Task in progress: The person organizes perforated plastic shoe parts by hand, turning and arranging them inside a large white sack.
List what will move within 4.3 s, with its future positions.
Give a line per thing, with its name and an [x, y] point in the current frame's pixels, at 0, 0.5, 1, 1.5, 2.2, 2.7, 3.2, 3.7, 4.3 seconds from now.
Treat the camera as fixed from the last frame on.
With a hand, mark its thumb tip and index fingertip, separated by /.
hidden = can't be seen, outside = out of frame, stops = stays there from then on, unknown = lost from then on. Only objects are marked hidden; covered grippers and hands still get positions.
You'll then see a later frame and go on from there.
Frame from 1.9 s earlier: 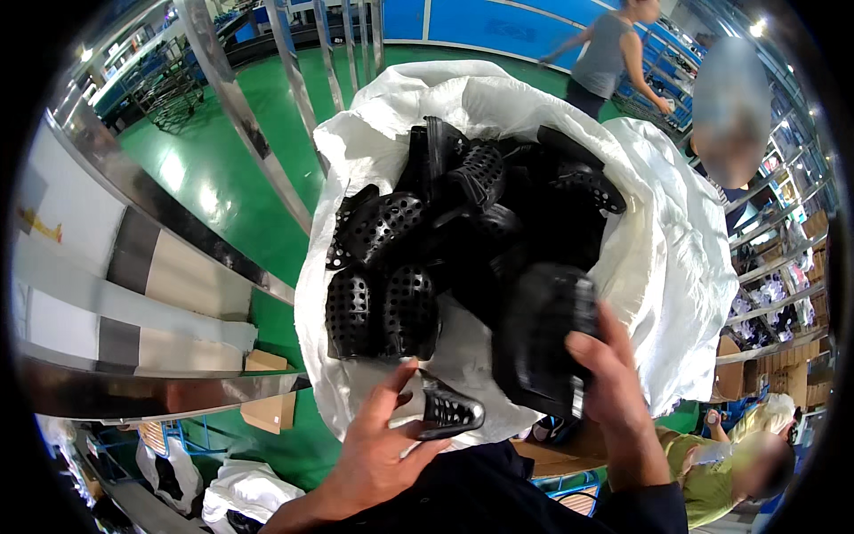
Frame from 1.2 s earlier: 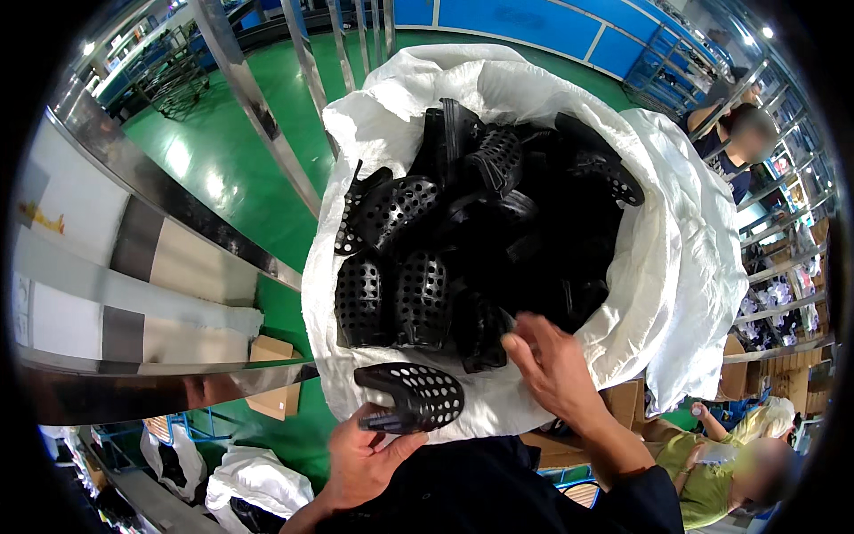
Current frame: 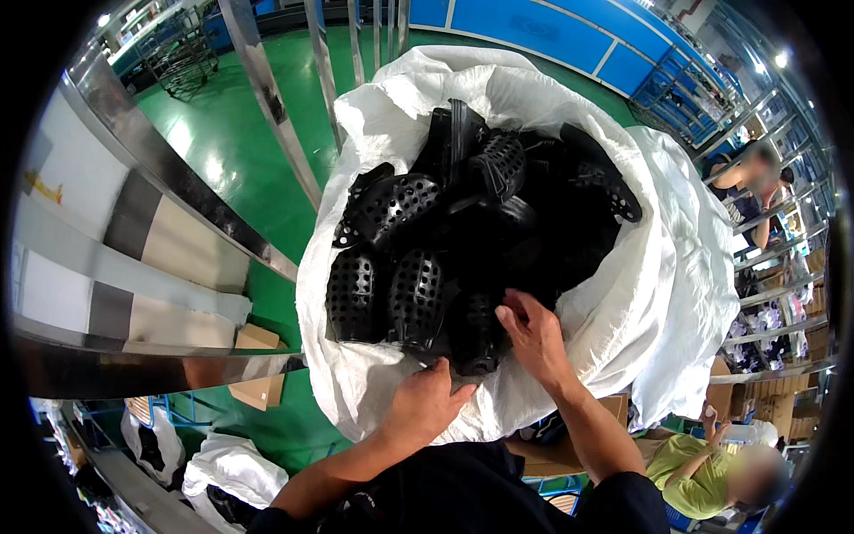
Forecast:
black perforated shoe part: hidden hidden hidden [572, 311] [601, 310] [554, 318] [512, 324] [529, 308] [519, 306]
black perforated shoe part: hidden hidden hidden hidden hidden hidden [600, 349] [575, 318] [578, 342]
left hand: [469, 390]/[444, 372] [463, 387]/[445, 355] [457, 374]/[438, 345] [454, 396]/[450, 388] [526, 418]/[535, 383] [541, 325]/[535, 291] [495, 297]/[494, 290] [536, 317]/[535, 292] [526, 305]/[526, 276]
right hand: [495, 324]/[510, 298] [473, 384]/[502, 336] [463, 365]/[502, 324] [540, 384]/[556, 350] [588, 323]/[614, 294] [589, 337]/[598, 317] [636, 343]/[629, 326] [554, 370]/[568, 319] [594, 321]/[598, 300]

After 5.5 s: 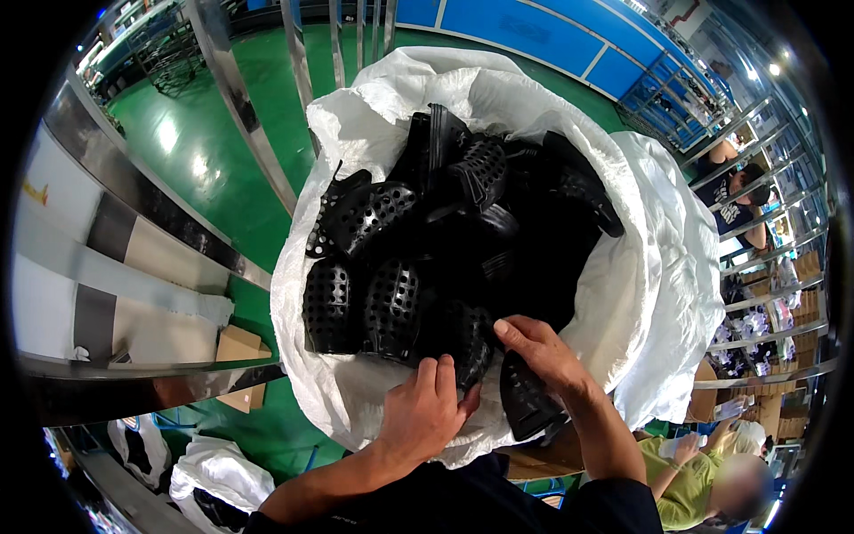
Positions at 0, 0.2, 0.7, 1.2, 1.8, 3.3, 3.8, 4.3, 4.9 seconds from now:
black perforated shoe part: [530, 396] [512, 374] [488, 367] [427, 336] [392, 304] stops
black perforated shoe part: hidden hidden hidden hidden hidden [533, 288] [516, 300] [510, 327] [510, 332]
black perforated shoe part: hidden hidden hidden hidden hidden hidden [558, 269] [606, 241] [597, 350]
left hand: [473, 396]/[451, 359] [468, 375]/[452, 341] [480, 425]/[452, 362] [395, 392]/[392, 361] [398, 355]/[373, 313] [512, 324]/[507, 316] [526, 314]/[508, 298] [516, 305]/[503, 291] [500, 280]/[508, 283]
right hand: [502, 323]/[495, 344] [525, 296]/[522, 329] [516, 331]/[520, 318] [444, 325]/[446, 263] [529, 338]/[532, 330] [547, 329]/[552, 285] [568, 298]/[563, 253] [629, 255]/[615, 215] [594, 298]/[580, 282]

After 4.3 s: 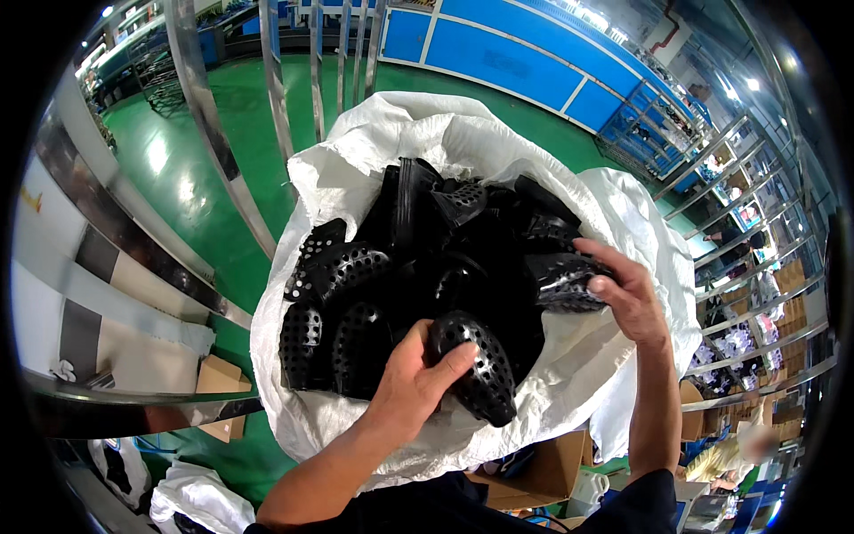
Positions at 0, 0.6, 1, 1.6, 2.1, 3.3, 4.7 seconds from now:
black perforated shoe part: [474, 367] [476, 371] [481, 374] [475, 347] [525, 415] [510, 458] [515, 468]
black perforated shoe part: [570, 282] [557, 388] [509, 384] [487, 351] [525, 415] [510, 458] [515, 468]
left hand: [478, 347]/[468, 333] [464, 323]/[474, 325] [475, 331]/[491, 321] [453, 327]/[460, 309] [477, 499]/[457, 485] [463, 280]/[471, 256] [456, 189]/[464, 163]
right hand: [591, 294]/[579, 255] [552, 339]/[540, 324] [499, 321]/[505, 310] [492, 384]/[500, 330] [529, 451]/[538, 400] [521, 491]/[512, 448] [526, 503]/[513, 461]

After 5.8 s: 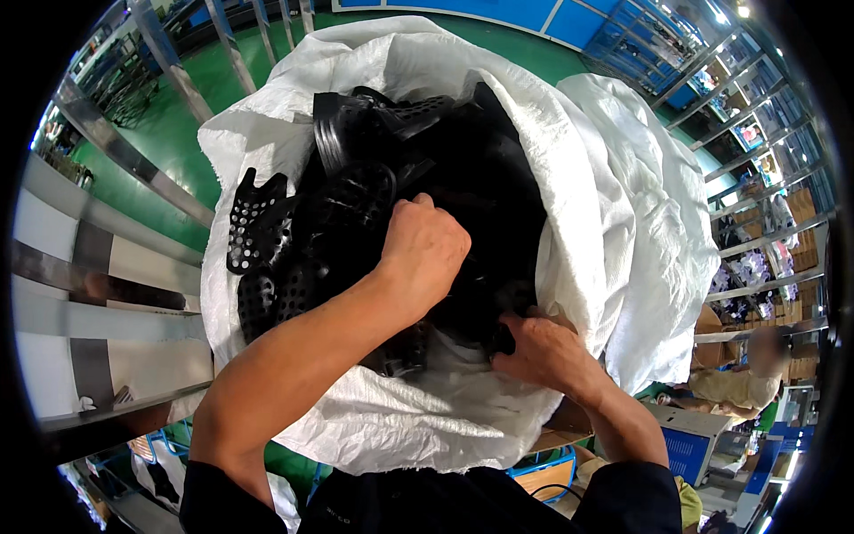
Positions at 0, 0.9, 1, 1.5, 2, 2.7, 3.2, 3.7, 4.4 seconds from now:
black perforated shoe part: hidden [450, 400] [434, 385] [424, 349] [423, 319] [436, 341] [430, 350] [437, 352] [569, 313]
black perforated shoe part: hidden hidden hidden [484, 359] [456, 363] [456, 339] [441, 345] [437, 352] [569, 313]
left hand: [420, 265]/[426, 253] [428, 412]/[421, 399] [412, 405]/[416, 389] [394, 345]/[407, 320] [398, 362]/[393, 308] [452, 380]/[404, 305] [401, 349]/[415, 324] [446, 401]/[442, 352] [508, 412]/[522, 389]
right hand: [508, 355]/[509, 313] [476, 320]/[474, 287] [479, 315]/[475, 300] [529, 365]/[542, 358] [502, 364]/[497, 334] [469, 378]/[448, 397] [457, 419]/[468, 359] [431, 432]/[472, 330] [568, 354]/[589, 302]

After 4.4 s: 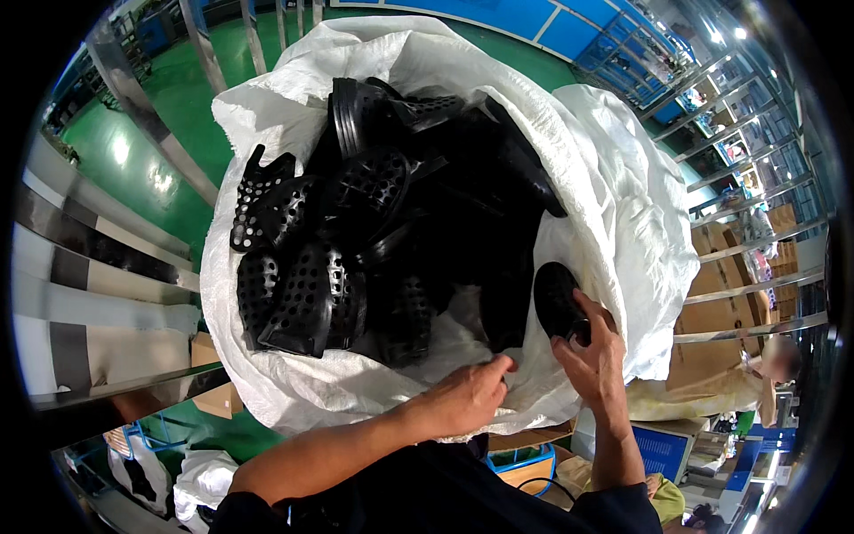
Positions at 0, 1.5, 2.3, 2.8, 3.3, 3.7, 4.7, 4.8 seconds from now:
black perforated shoe part: [366, 191] [366, 191] [366, 191] [366, 191] [366, 191] [367, 244] [498, 329] [488, 322]
left hand: [502, 398]/[513, 378] [444, 398]/[451, 372] [412, 385]/[424, 354] [421, 376]/[427, 350] [479, 398]/[486, 373] [460, 441]/[464, 426] [500, 396]/[478, 335] [488, 387]/[476, 347]
right hand: [560, 342]/[579, 294] [445, 322]/[457, 288] [436, 306]/[444, 275] [453, 282]/[453, 249] [506, 306]/[508, 274] [387, 303]/[393, 270] [501, 380]/[543, 313] [501, 364]/[536, 305]

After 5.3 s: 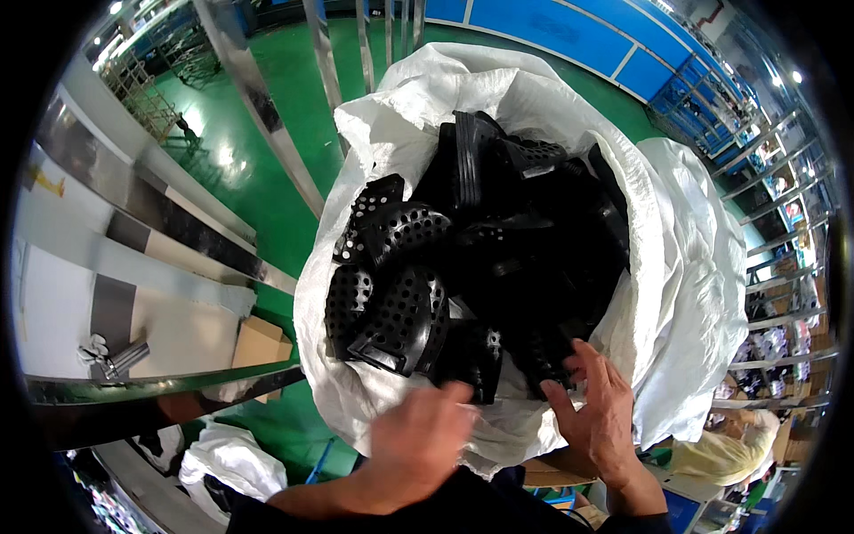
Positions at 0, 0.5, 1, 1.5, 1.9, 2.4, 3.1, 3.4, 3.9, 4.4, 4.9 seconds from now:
black perforated shoe part: [399, 319] [420, 311] [421, 320] stops
black perforated shoe part: hidden hidden hidden [590, 285] [524, 355] [534, 392] [553, 363] [553, 363] [553, 363] hidden hidden
black perforated shoe part: hidden hidden hidden hidden hidden hidden hidden [516, 262] [551, 248] [513, 357] [571, 388]
left hand: [461, 425]/[453, 389] [400, 371]/[411, 340] [467, 426]/[468, 389] [492, 426]/[493, 393] [501, 401]/[493, 360] [486, 439]/[486, 421] [509, 501]/[509, 484] unknown
right hand: [543, 388]/[579, 340] [482, 401]/[497, 358] [483, 409]/[503, 361] [574, 296]/[589, 276] [561, 389]/[546, 380] [525, 440]/[563, 390] [567, 333]/[581, 302] [521, 281]/[519, 248] [567, 254]/[556, 228] [537, 425]/[531, 416] [563, 419]/[594, 382]

